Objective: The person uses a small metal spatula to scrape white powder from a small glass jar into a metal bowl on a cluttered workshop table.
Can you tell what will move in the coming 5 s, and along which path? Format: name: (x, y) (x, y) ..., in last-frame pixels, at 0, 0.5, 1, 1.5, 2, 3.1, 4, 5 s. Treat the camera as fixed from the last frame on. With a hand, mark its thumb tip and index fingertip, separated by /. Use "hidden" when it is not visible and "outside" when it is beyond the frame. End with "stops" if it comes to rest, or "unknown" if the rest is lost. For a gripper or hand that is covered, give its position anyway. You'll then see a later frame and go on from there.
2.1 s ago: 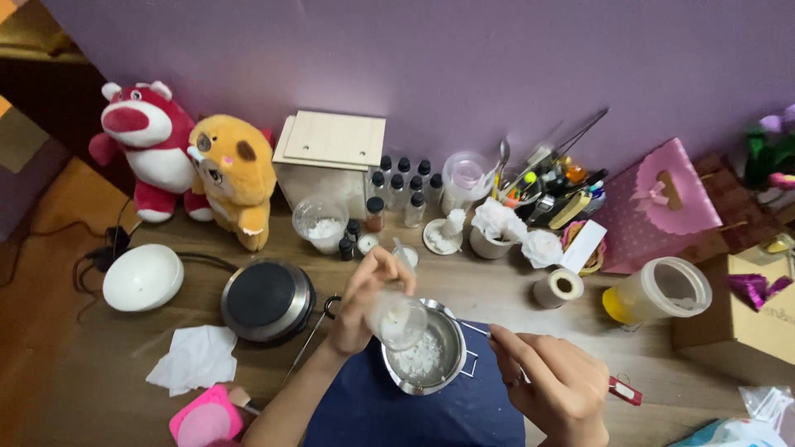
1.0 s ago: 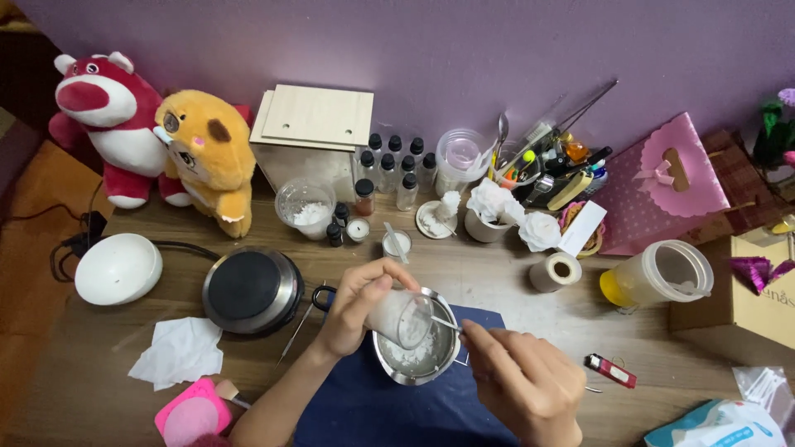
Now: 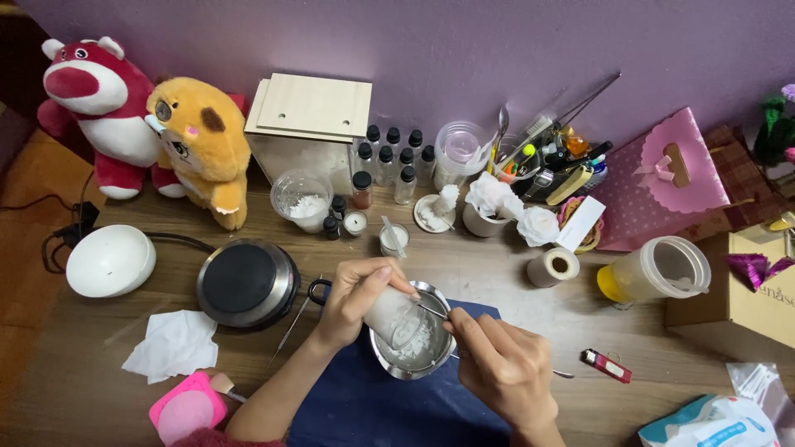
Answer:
small glass jar with white contents: (393, 315) (376, 286) (367, 282) (367, 282) (368, 282) (364, 283) (358, 283) (383, 299)
small metal spatula: (445, 318) (413, 315) (391, 297) (384, 297) (385, 292) (386, 295) (401, 311) (456, 369)
left hand: (390, 269)/(415, 296) (364, 256)/(380, 237) (361, 244)/(359, 249) (358, 248)/(364, 255) (361, 248)/(367, 257) (356, 243)/(358, 252) (349, 249)/(349, 241) (368, 282)/(367, 277)
right hand: (454, 319)/(453, 319) (423, 318)/(420, 309) (398, 309)/(404, 292) (390, 309)/(396, 293) (387, 299)/(396, 287) (396, 301)/(390, 298) (404, 311)/(405, 312) (408, 327)/(412, 323)

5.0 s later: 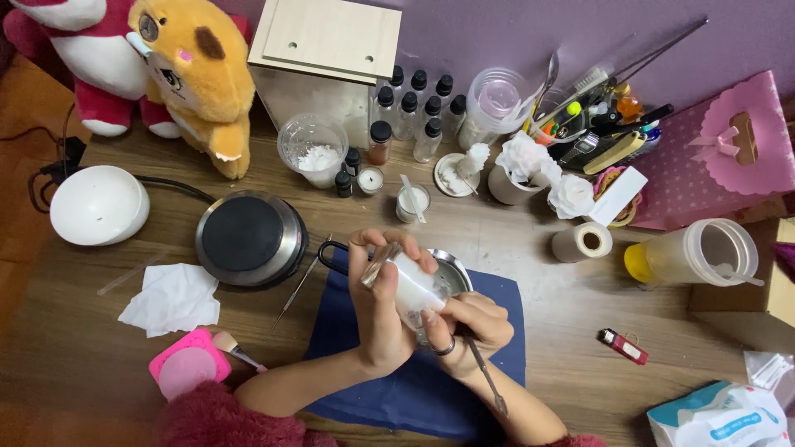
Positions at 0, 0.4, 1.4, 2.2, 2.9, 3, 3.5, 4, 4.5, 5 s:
small glass jar with white contents: (405, 284) (381, 252) (373, 259) (392, 275) (387, 288) (386, 287) (386, 288) (387, 300) (392, 302) (373, 253)
small metal spatula: (478, 361) (457, 349) (437, 297) (467, 294) (463, 313) (464, 313) (470, 317) (465, 320) (473, 333) (438, 304)
left hand: (390, 265)/(386, 255) (350, 217)/(376, 220) (351, 215)/(364, 216) (366, 231)/(391, 245) (366, 245)/(386, 263) (360, 245)/(382, 261) (357, 249)/(378, 261) (360, 257)/(383, 273) (368, 298)/(414, 262) (377, 226)/(382, 212)
right hand: (428, 311)/(431, 306) (424, 298)/(422, 298) (460, 307)/(445, 282) (495, 302)/(479, 285) (501, 320)/(471, 301) (515, 325)/(473, 300) (527, 333)/(479, 305) (495, 326)/(474, 307) (494, 334)/(485, 327) (477, 319)/(445, 293)

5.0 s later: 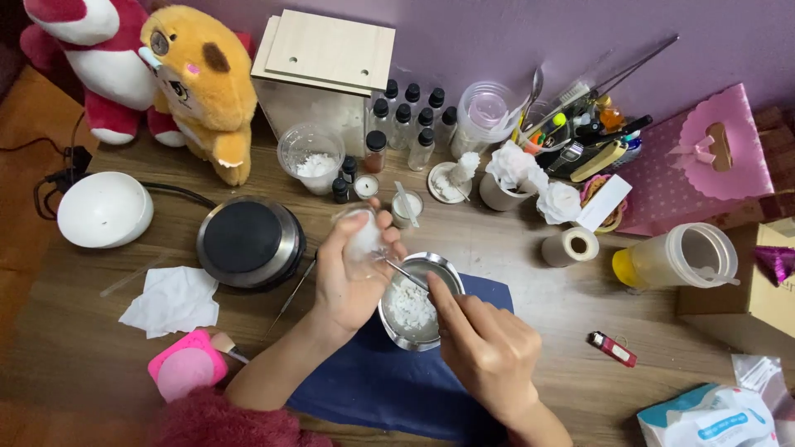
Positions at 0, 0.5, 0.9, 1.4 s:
small glass jar with white contents: (364, 242) (351, 253) (352, 259) (363, 265)
small metal spatula: (424, 287) (423, 298) (427, 298) (432, 306)
left hand: (368, 217)/(373, 205) (334, 220)/(355, 212) (342, 228)/(357, 219) (370, 241)/(376, 227)
right hand: (460, 300)/(431, 277) (439, 301)/(429, 285) (443, 302)/(434, 285) (466, 321)/(444, 294)

